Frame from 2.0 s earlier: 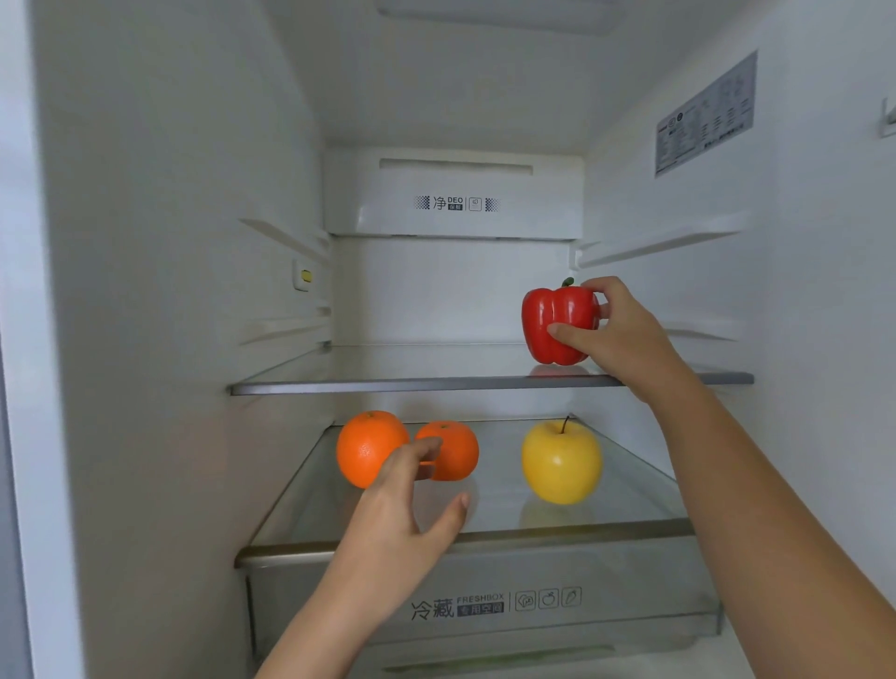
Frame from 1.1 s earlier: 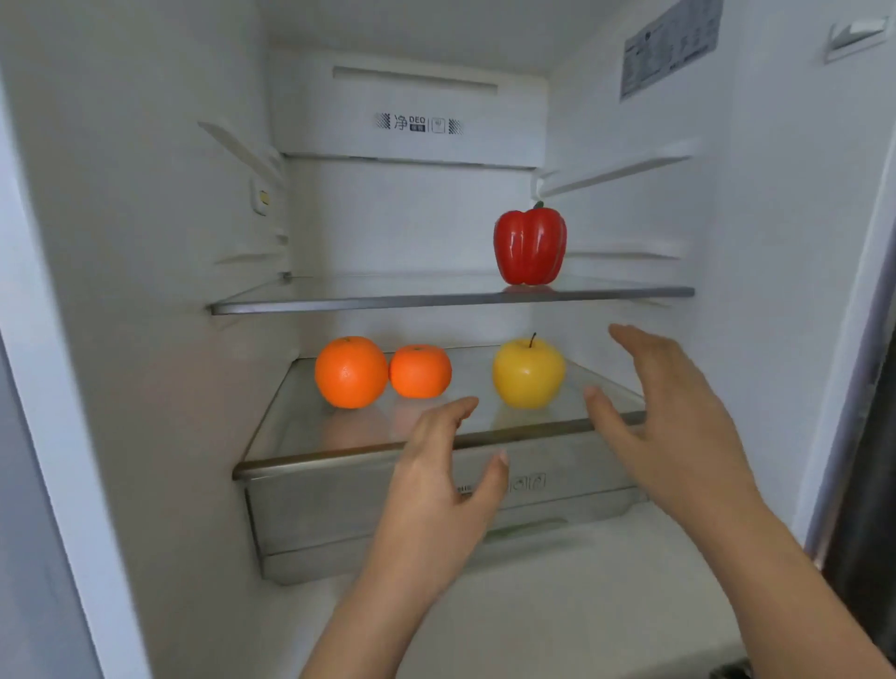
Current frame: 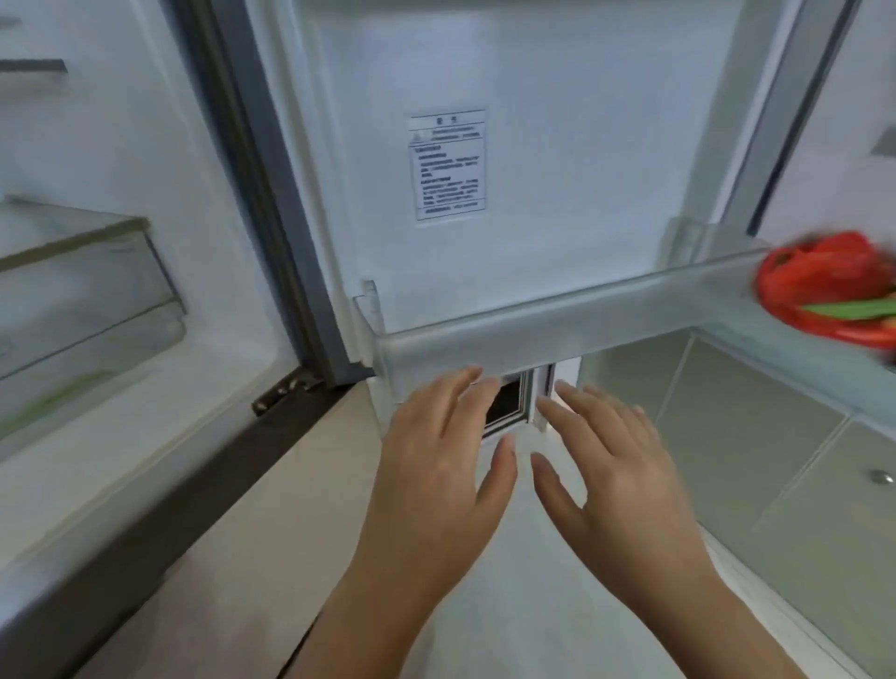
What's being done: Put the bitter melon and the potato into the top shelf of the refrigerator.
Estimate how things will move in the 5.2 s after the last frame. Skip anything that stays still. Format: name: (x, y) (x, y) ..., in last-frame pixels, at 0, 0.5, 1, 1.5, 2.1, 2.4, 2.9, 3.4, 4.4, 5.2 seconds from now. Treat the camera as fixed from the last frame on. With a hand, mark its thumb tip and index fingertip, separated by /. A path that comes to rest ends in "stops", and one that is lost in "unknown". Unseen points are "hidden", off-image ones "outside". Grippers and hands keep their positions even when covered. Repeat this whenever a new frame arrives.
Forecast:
green bitter melon: (854, 308) (854, 308) (854, 308) (854, 308) (854, 308) (854, 308) (854, 308) (854, 308) (857, 280) (886, 237)
potato: hidden outside outside outside outside outside outside outside (893, 318) outside
left hand: (508, 429)/(498, 375) outside outside outside outside outside outside outside (884, 270)/(868, 262) outside/(889, 222)
right hand: (540, 451)/(543, 405) outside outside outside outside outside outside outside (892, 307)/(893, 303) outside

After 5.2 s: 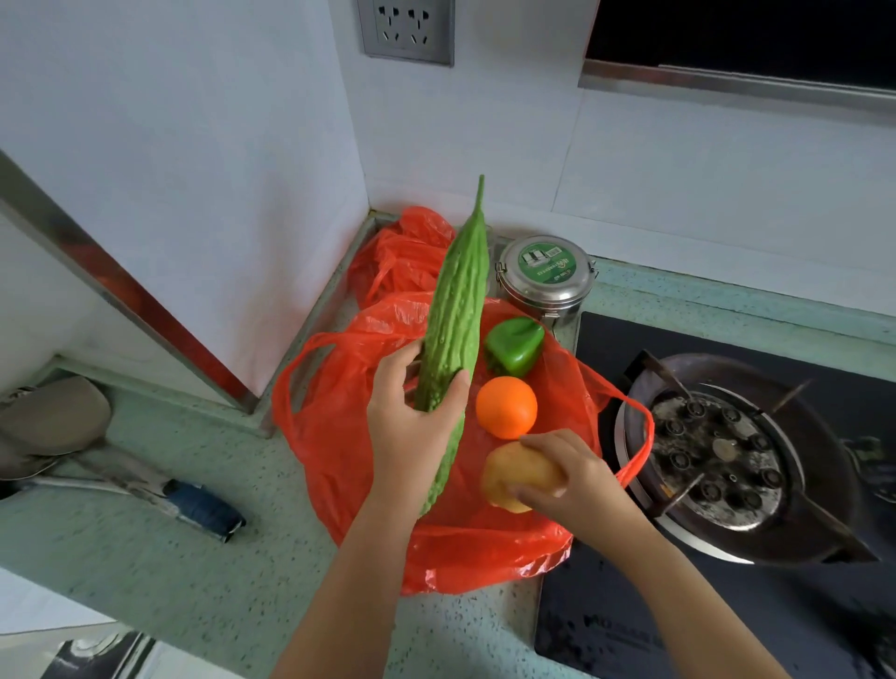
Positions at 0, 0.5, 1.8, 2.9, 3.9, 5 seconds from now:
green bitter melon: (448, 350) (495, 432) hidden hidden hidden hidden
potato: (522, 477) (582, 464) hidden hidden hidden hidden
left hand: (465, 371)/(436, 337) (524, 441)/(486, 392) unknown
right hand: (510, 488)/(514, 434) (565, 495)/(582, 420) unknown

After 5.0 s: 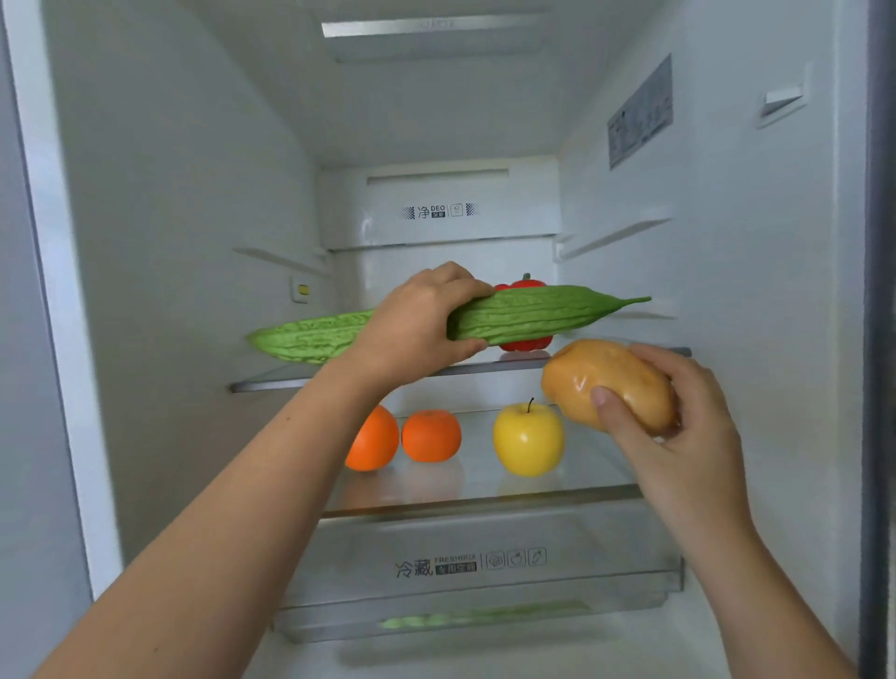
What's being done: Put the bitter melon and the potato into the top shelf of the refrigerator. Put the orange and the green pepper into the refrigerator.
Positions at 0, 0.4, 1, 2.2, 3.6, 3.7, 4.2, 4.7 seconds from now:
green bitter melon: (434, 325) (429, 336) (419, 335) (415, 338) (415, 338) (415, 338) (415, 338) hidden
potato: (610, 388) (608, 375) (599, 318) (585, 322) (588, 325) (588, 325) (588, 325) hidden
left hand: (484, 345)/(488, 295) (471, 353)/(481, 307) (469, 346)/(473, 307) (466, 310)/(460, 283) outside outside unknown
right hand: (606, 399)/(628, 346) (602, 383)/(622, 338) (585, 319)/(609, 279) (564, 320)/(593, 280) outside outside unknown

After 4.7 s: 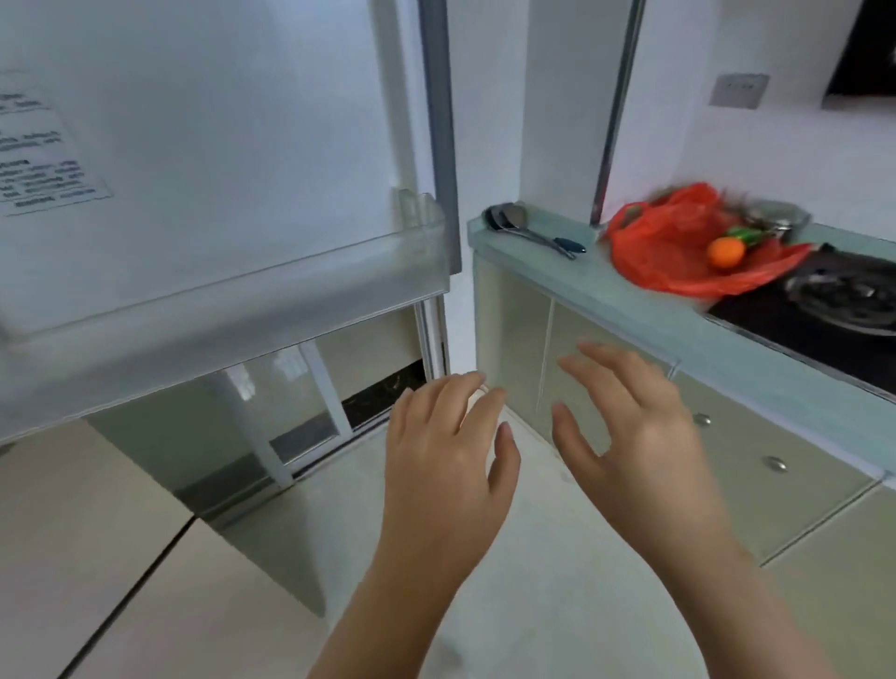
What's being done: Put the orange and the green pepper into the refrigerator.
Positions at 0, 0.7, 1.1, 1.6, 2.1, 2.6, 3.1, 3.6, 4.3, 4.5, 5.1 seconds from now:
orange: (725, 252) (725, 252) (725, 252) (725, 252) (725, 252) (720, 250) (707, 258) (692, 260) (692, 261) (691, 264) (685, 237)
green bell pepper: (745, 235) (745, 235) (745, 235) (745, 235) (745, 235) (745, 235) (745, 235) (730, 235) (723, 240) (720, 243) (735, 225)
left hand: (497, 420)/(495, 390) (704, 266)/(708, 256) (764, 227)/(767, 220) (756, 214)/(756, 210) (723, 216)/(719, 215) (736, 234)/(723, 234) (723, 247)/(706, 238) (701, 254)/(692, 233) (707, 246)/(690, 238) (705, 250)/(689, 240) (706, 223)/(686, 215)
right hand: (564, 397)/(566, 358) (764, 262)/(777, 247) (825, 224)/(841, 208) (806, 211)/(819, 193) (763, 218)/(773, 211) (756, 231)/(765, 225) (741, 232)/(749, 228) (727, 239)/(730, 221) (716, 247)/(728, 220) (712, 248)/(728, 224) (719, 227)/(747, 212)

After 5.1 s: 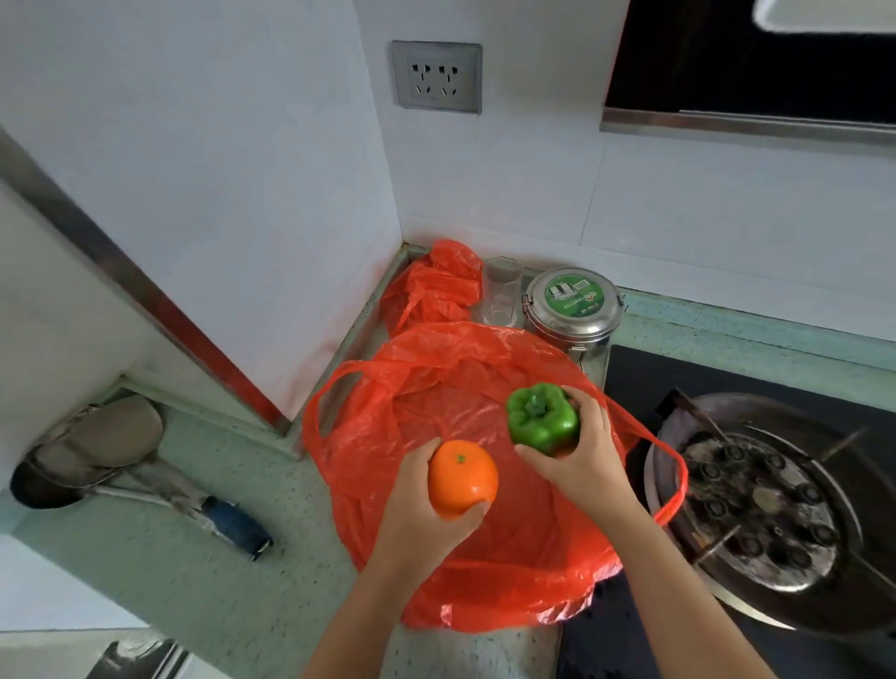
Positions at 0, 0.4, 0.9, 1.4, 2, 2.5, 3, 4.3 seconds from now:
orange: (462, 479) (450, 545) outside hidden hidden hidden hidden hidden
green bell pepper: (542, 419) (549, 468) outside hidden hidden hidden hidden hidden
left hand: (492, 505)/(446, 434) (498, 592)/(418, 498) outside unknown
right hand: (517, 450)/(556, 386) (517, 522)/(559, 433) outside/(381, 655) unknown

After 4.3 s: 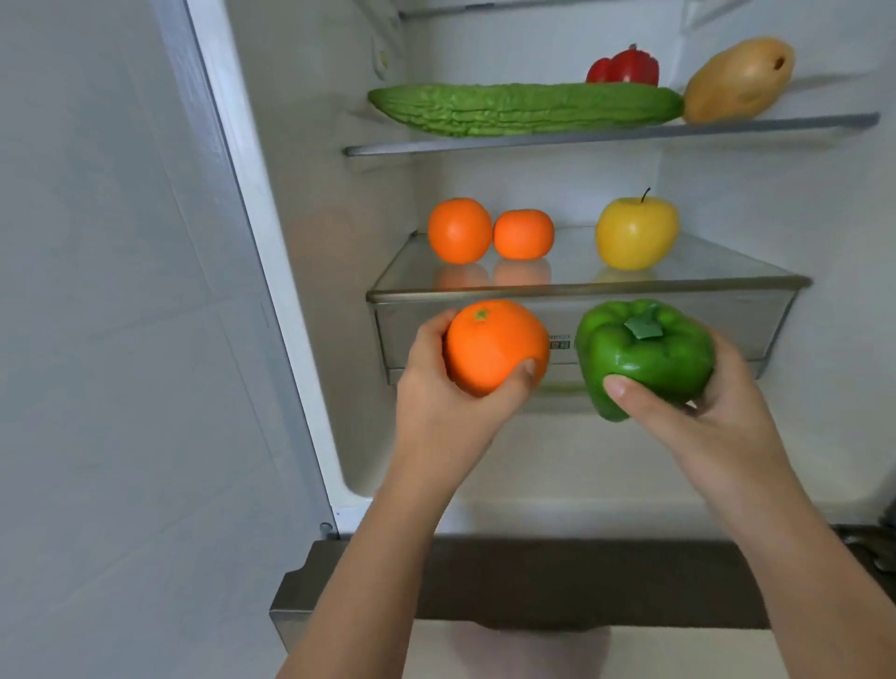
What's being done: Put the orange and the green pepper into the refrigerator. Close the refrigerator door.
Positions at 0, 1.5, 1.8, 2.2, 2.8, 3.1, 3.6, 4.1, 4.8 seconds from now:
orange: (496, 349) (545, 240) stops
green bell pepper: (644, 357) (707, 224) (777, 78) (674, 29) (611, 74) stops
left hand: (542, 369)/(475, 303) (572, 247)/(523, 191) (561, 252)/(516, 195) (549, 220)/(522, 177) (544, 174)/(520, 129) (553, 173)/(530, 129) (560, 171)/(531, 123) (571, 190)/(547, 136) (611, 433)/(599, 376)
right hand: (615, 387)/(647, 310) (666, 237)/(718, 190) (759, 92)/(790, 20) (647, 8)/outside (593, 36)/(620, 38) (595, 36)/(622, 40) (594, 50)/(633, 38) (616, 80)/(674, 16) (667, 406)/(688, 348)

